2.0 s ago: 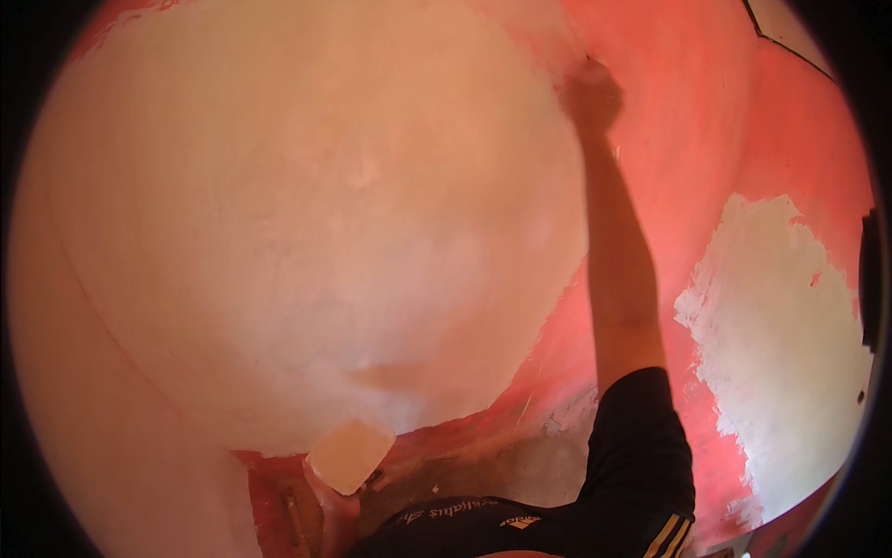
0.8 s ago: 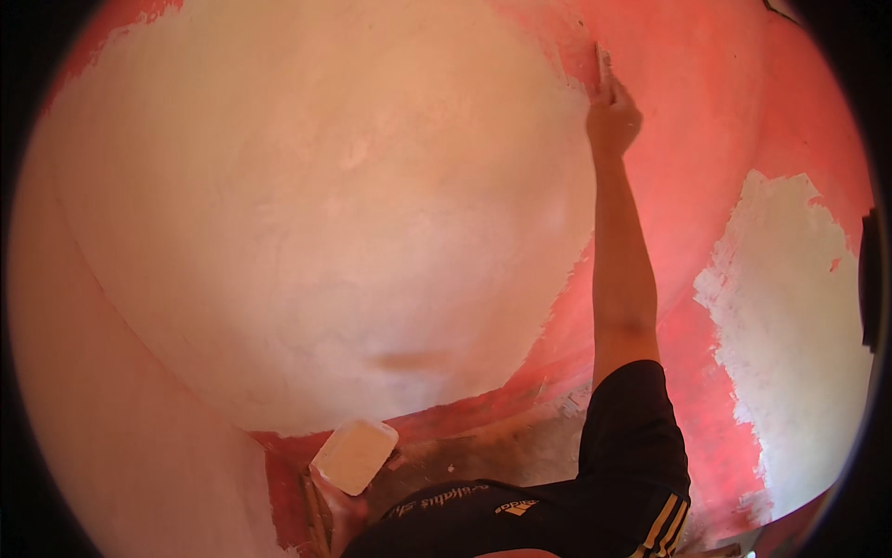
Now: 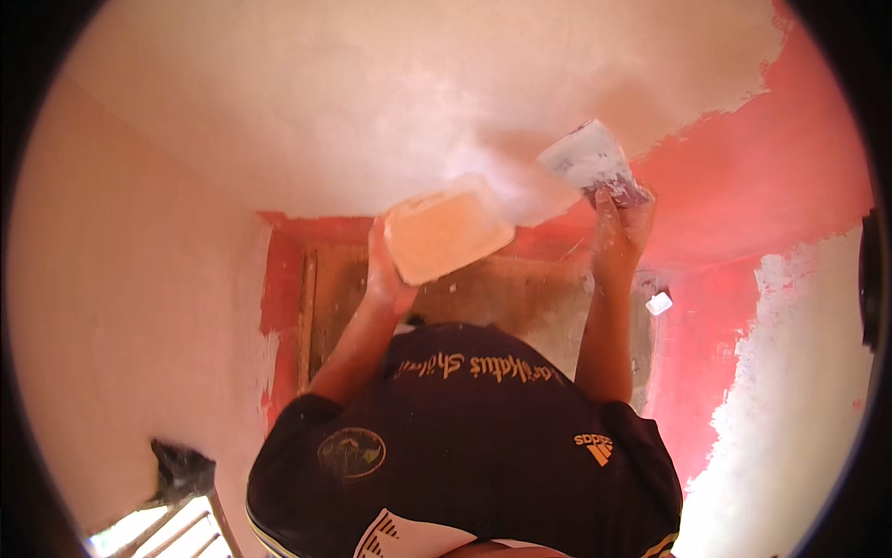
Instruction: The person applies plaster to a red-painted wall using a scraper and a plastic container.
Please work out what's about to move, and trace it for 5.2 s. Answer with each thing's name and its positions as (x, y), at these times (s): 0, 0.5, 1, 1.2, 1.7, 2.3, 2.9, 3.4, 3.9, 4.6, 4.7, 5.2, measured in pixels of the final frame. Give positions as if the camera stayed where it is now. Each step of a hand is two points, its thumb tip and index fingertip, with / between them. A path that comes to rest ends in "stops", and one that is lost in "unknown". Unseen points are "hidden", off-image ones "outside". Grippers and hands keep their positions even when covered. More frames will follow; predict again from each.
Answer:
rectangular plastic container of plaster: (446, 232) (536, 205) (558, 218) (550, 221) (506, 223) (389, 262) (364, 277) (360, 273) (362, 263) (376, 279) (378, 281) (377, 272)
red plaster-covered scraper: (591, 162) (575, 248) (614, 249) (588, 286) (547, 300) (485, 253) (430, 254) (422, 286) (405, 309) (432, 292) (427, 302) (417, 315)
left hand: (373, 215)/(417, 199) (478, 183)/(515, 179) (499, 199)/(531, 193) (494, 204)/(524, 198) (436, 215)/(472, 201) (325, 274)/(354, 247) (309, 303)/(332, 267) (314, 292)/(332, 261) (317, 288)/(335, 259) (324, 300)/(348, 265) (330, 301)/(350, 268) (330, 295)/(350, 266)
right hand: (602, 195)/(612, 177) (599, 264)/(603, 271) (635, 264)/(634, 274) (612, 291)/(617, 300) (570, 318)/(587, 317) (514, 253)/(502, 225) (434, 228)/(422, 205) (417, 260)/(409, 239) (418, 277)/(413, 260) (441, 263)/(434, 245) (433, 273)/(426, 257) (434, 289)/(432, 269)

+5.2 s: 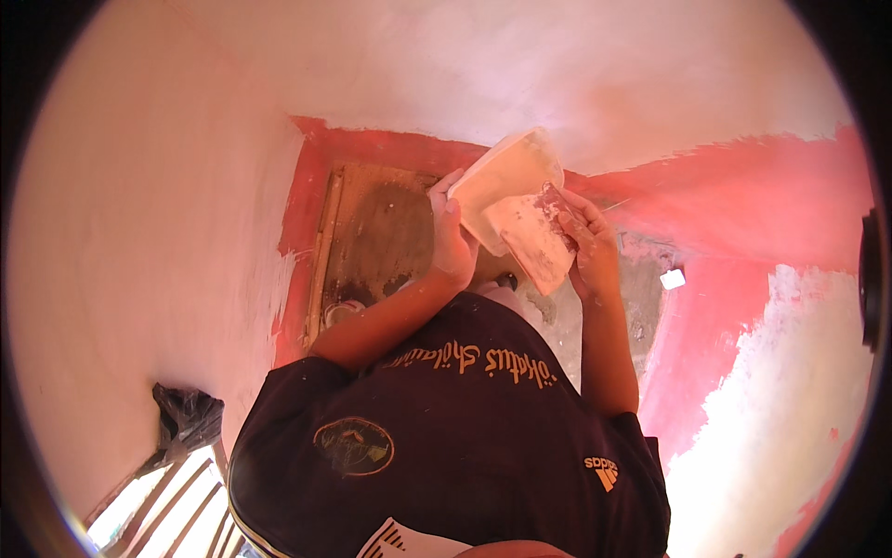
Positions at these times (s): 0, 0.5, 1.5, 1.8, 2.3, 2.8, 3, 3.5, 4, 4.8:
rectangular plastic container of plaster: (505, 183) (472, 191) (392, 187) (372, 179) (351, 163) (335, 152) (346, 150) (351, 151) (351, 164) (470, 208)
red plaster-covered scraper: (534, 237) (573, 188) hidden hidden hidden hidden hidden hidden hidden hidden
left hand: (448, 199)/(464, 172) (415, 181)/(452, 167) (352, 196)/(384, 172) (331, 174)/(368, 161) (368, 162)/(405, 157) (301, 149)/(331, 136) (296, 146)/(324, 132) (312, 143)/(334, 130) (322, 157)/(337, 141) (425, 219)/(455, 186)
right hand: (562, 213)/(556, 192) (605, 192)/(608, 168) unknown

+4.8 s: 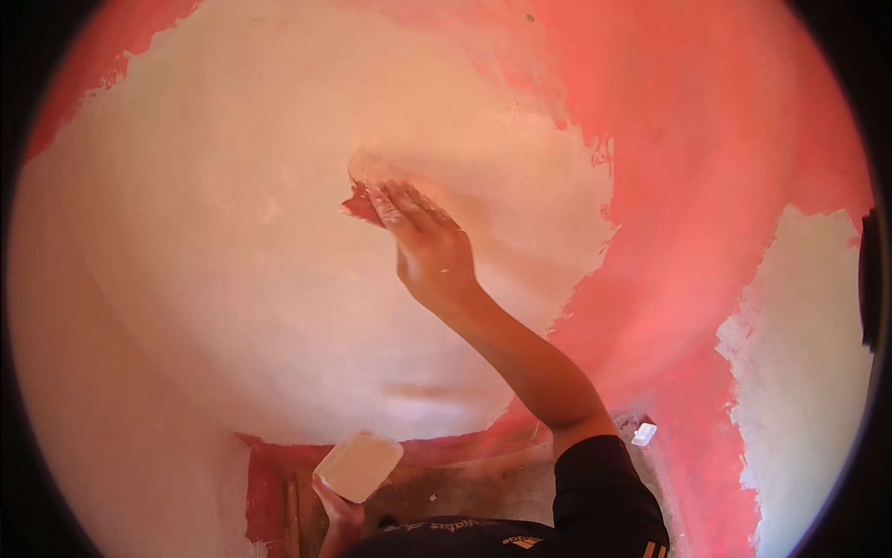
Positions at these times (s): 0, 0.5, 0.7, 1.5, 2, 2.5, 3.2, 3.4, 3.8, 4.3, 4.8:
rectangular plastic container of plaster: (358, 466) (383, 469) (381, 466) (377, 468) (406, 472) (394, 471) (382, 470) (381, 470) (373, 473) (375, 479) (380, 486)
red plaster-covered scraper: (371, 188) (442, 159) (532, 139) (626, 158) (680, 158) (699, 165) (498, 200) (650, 161) (582, 179) (552, 165) (440, 354)
left hand: (328, 473)/(348, 454) (339, 483)/(362, 461) (340, 483)/(362, 460) (333, 480)/(357, 456) (387, 488)/(382, 460) unknown
right hand: (458, 203)/(430, 165) (471, 197)/(441, 159) (529, 168)/(525, 128) (590, 176)/(598, 143) (679, 167)/(679, 145) (690, 182)/(690, 161) (517, 226)/(507, 195) (649, 180)/(649, 151) (584, 191)/(578, 162) (548, 185)/(535, 146) (457, 368)/(455, 343)

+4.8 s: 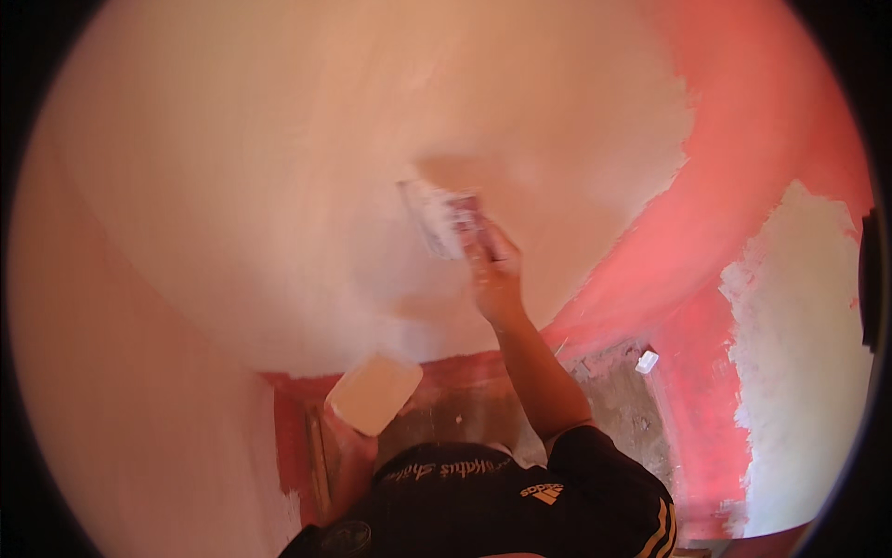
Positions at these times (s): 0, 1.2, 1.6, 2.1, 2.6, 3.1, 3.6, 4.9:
rectangular plastic container of plaster: (374, 393) (554, 363) (562, 360) (570, 366) (574, 377) (567, 371) (543, 350) (492, 356)
red plaster-covered scraper: (442, 218) (567, 351) (571, 355) (580, 355) (585, 362) (581, 330) (577, 297) (568, 265)
left hand: (333, 397)/(361, 374) (510, 347)/(531, 340) (518, 345)/(539, 338) (528, 342)/(554, 338) (533, 352)/(556, 349) (524, 355)/(546, 347) (499, 335)/(526, 331) (448, 333)/(481, 334)
right hand: (462, 233)/(458, 206) (580, 341)/(563, 331) (585, 347)/(566, 336) (587, 351)/(567, 340) (592, 353)/(570, 344) (595, 315)/(577, 299) (593, 282)/(577, 268) (592, 270)/(584, 249)

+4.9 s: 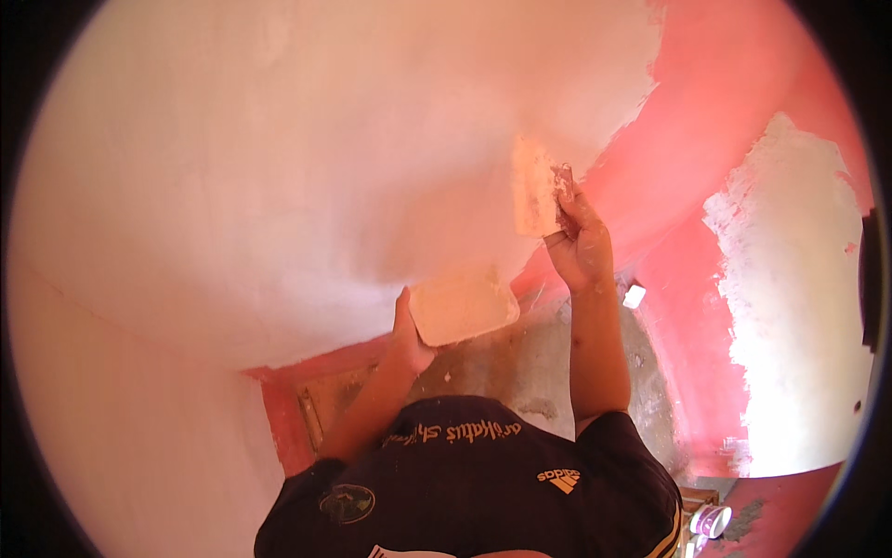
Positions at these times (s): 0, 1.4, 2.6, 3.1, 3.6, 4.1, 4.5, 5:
rectangular plastic container of plaster: (463, 307) (431, 325) (411, 333) (398, 346) (377, 359) (396, 349) (406, 343) (439, 319)
red plaster-covered scraper: (541, 188) hidden outside outside (683, 10) (691, 20) (697, 37) (718, 27)
left hand: (408, 286)/(446, 283) (367, 327)/(405, 311) (423, 351)/(406, 316) (410, 355)/(399, 322) (394, 374)/(369, 343) (411, 375)/(373, 328) (414, 360)/(375, 328) (429, 339)/(405, 313)

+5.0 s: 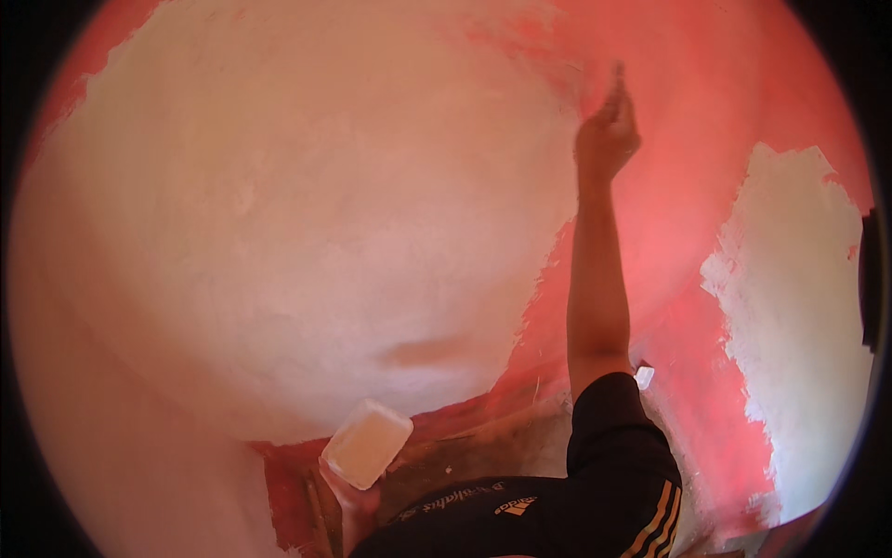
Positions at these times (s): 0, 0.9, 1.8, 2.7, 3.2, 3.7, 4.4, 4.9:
rectangular plastic container of plaster: (367, 445) (404, 436) (304, 449) (302, 442) (328, 443) (346, 435) (350, 442) (319, 442)
red plaster-covered scraper: (617, 91) (363, 85) (466, 47) outside (371, 0) (400, 19) (602, 42) (573, 11)
left hand: (351, 462)/(345, 438) (353, 459)/(379, 432) (299, 458)/(306, 443) (307, 455)/(309, 438) (343, 463)/(336, 442) (370, 457)/(355, 432) (319, 453)/(336, 435) (301, 458)/(313, 440)
right hand: (594, 90)/(590, 71) (394, 120)/(354, 95) (472, 57)/(470, 29) (434, 23)/outside (364, 21)/outside (415, 50)/(407, 17) (600, 43)/(595, 33) (566, 4)/outside

